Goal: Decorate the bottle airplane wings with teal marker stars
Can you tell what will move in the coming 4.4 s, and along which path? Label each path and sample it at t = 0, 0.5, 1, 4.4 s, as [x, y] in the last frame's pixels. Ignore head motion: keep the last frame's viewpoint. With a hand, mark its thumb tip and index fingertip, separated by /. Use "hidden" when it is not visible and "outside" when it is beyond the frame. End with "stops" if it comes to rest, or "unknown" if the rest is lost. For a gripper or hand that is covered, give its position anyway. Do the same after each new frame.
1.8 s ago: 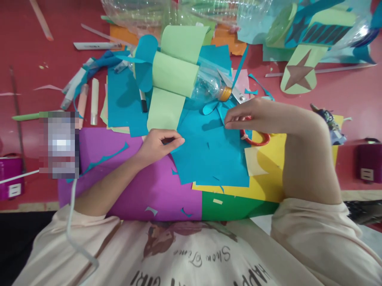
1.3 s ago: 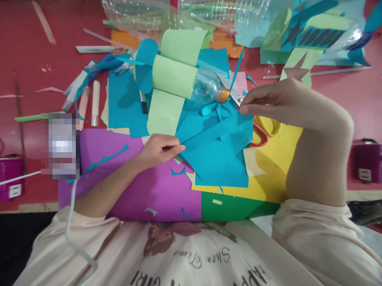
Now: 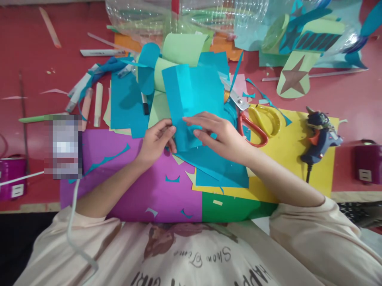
teal paper sheet: [192, 103] [186, 100] [186, 104] [179, 101]
red and yellow scissors: [251, 115] [251, 115] [251, 115] [243, 178]
left hand: [182, 127]/[175, 129] [186, 140]/[176, 139] [184, 134]/[174, 139] [180, 135]/[174, 138]
right hand: [193, 132]/[176, 125] [186, 148]/[174, 140] [246, 118]/[237, 108] [240, 191]/[232, 187]

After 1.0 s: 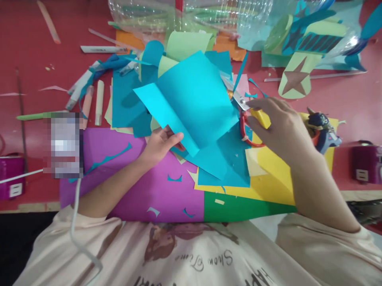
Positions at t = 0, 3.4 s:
teal paper sheet: [190, 103] [182, 100]
red and yellow scissors: [249, 115] [246, 177]
right hand: [249, 118]/[240, 108] [244, 190]/[235, 186]

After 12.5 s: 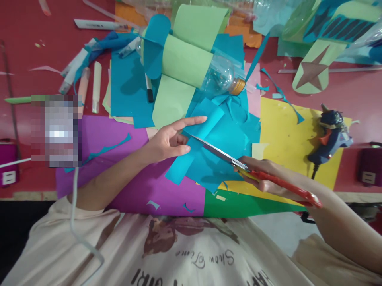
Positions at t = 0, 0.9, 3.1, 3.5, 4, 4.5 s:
teal paper strip: [194, 146] [200, 135] [143, 129] hidden hidden hidden
red and yellow scissors: hidden [289, 138] [281, 130] stops
bottle airplane with plain green wings: [190, 64] [190, 64] hidden [217, 101] [209, 102] [208, 101]
left hand: [195, 150]/[207, 120] [195, 151]/[211, 131] [148, 94]/[150, 82] [172, 114]/[163, 76] [176, 126]/[170, 84] [175, 122]/[161, 76]

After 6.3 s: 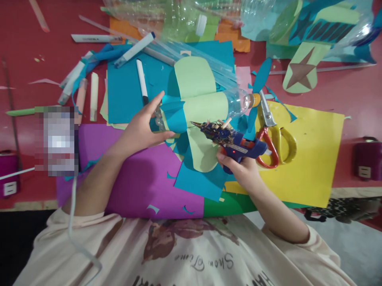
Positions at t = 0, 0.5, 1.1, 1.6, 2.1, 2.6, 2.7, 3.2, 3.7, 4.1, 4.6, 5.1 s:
dark blue glue gun: [234, 144] [236, 143] [242, 142] [247, 142] [254, 141] [261, 141] [263, 142] [264, 142] [265, 142] [272, 146] [310, 144] [340, 143]
left hand: [183, 134]/[165, 93] [182, 134]/[166, 92] [182, 135]/[165, 92] [180, 134]/[166, 92] [180, 135]/[165, 92] [181, 134]/[164, 92] [181, 134]/[165, 92] [179, 135]/[165, 92] [180, 135]/[167, 91] [178, 131]/[163, 92] [145, 102]/[143, 100] [156, 117]/[141, 117]
right hand: [216, 154]/[222, 159] [218, 154]/[223, 158] [222, 153]/[228, 158] [226, 153]/[232, 156] [231, 151]/[235, 155] [236, 151]/[243, 158] [237, 151]/[244, 159] [238, 151]/[244, 158] [238, 151]/[245, 160] [247, 152]/[254, 152] unknown

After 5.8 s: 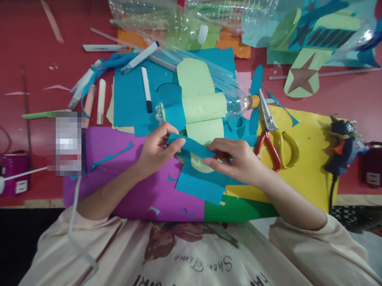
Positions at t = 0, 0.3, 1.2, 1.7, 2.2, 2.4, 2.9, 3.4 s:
teal paper strip: [192, 147] [201, 138] [206, 115] [204, 113] stops
left hand: [188, 140]/[175, 142] [184, 142]/[178, 147] [177, 139]/[182, 121] [180, 138]/[186, 123] [184, 143]/[193, 120] stops
right hand: [201, 158]/[210, 163] [215, 135]/[219, 141] [224, 110]/[231, 116] [218, 109]/[227, 115] [216, 108]/[227, 114] [214, 109]/[227, 114] [228, 100]/[235, 94] [215, 111]/[219, 86]

